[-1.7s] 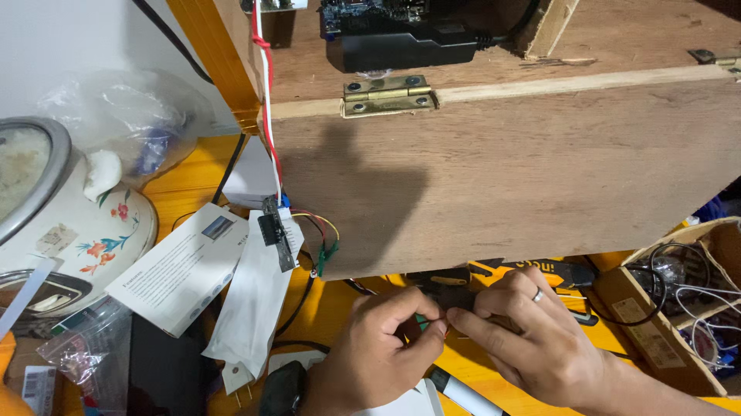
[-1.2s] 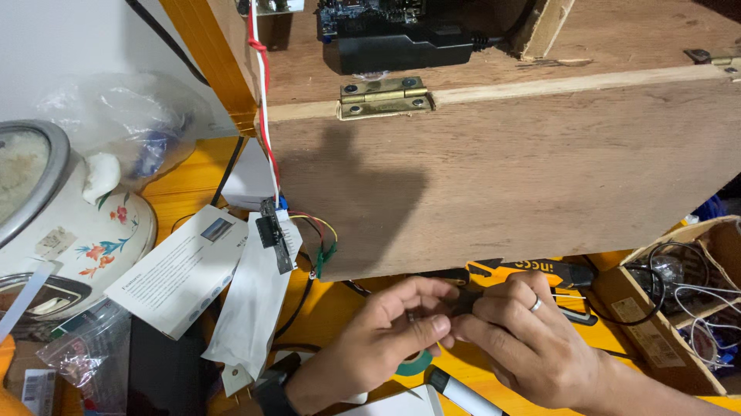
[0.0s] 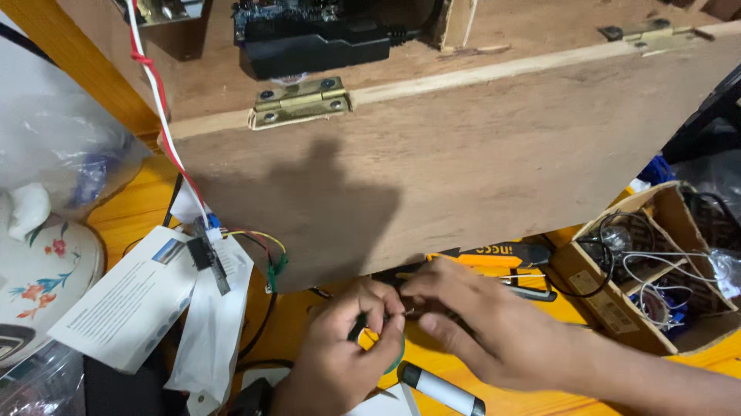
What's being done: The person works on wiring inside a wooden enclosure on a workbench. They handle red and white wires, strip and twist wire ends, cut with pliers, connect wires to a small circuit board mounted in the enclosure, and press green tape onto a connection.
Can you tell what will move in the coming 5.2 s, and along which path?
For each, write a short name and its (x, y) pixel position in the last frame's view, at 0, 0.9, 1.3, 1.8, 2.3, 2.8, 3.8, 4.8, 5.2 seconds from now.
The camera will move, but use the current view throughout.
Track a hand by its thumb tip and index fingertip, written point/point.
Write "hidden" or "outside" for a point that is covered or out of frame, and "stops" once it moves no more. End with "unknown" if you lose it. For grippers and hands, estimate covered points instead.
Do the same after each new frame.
thin red and black wires: (405, 314) (402, 320) (399, 317) (419, 332) (408, 315) (394, 316) (400, 328) (400, 316) (411, 325)
right hand: (435, 329)/(419, 310) (426, 330)/(417, 308) (434, 335)/(420, 310) (432, 338)/(428, 319) (435, 325)/(430, 307) (433, 334)/(431, 318) (430, 329)/(423, 312) (431, 322)/(433, 297) (436, 330)/(435, 323)

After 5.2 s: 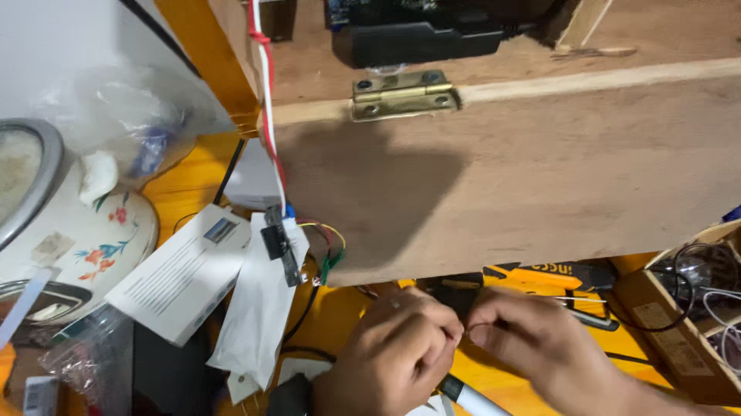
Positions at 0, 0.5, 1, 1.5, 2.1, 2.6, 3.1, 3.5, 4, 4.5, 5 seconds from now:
green electrical tape roll: (439, 359) (439, 359) (439, 359) (444, 349) (449, 337) (470, 333) (468, 332) (462, 344) stops
thin red and black wires: (465, 330) (461, 326) (464, 319) (463, 338) (392, 288) stops
left hand: (451, 335)/(428, 348) (451, 328)/(424, 339) (452, 329)/(424, 337) (443, 338)/(433, 335) (430, 315)/(427, 316) (453, 341)/(461, 303) (436, 335)/(445, 302) (453, 370)/(460, 327) (451, 382)/(438, 350) (454, 383)/(442, 346) (456, 379)/(435, 354)
right hand: (479, 337)/(478, 330) (479, 340)/(481, 325) (480, 345)/(483, 316) (483, 355)/(475, 351) (482, 357)/(459, 334) (492, 348)/(474, 332) (497, 365)/(470, 337) (490, 370)/(473, 328) (481, 371)/(470, 337) (480, 367)/(466, 335) (480, 361)/(465, 331)

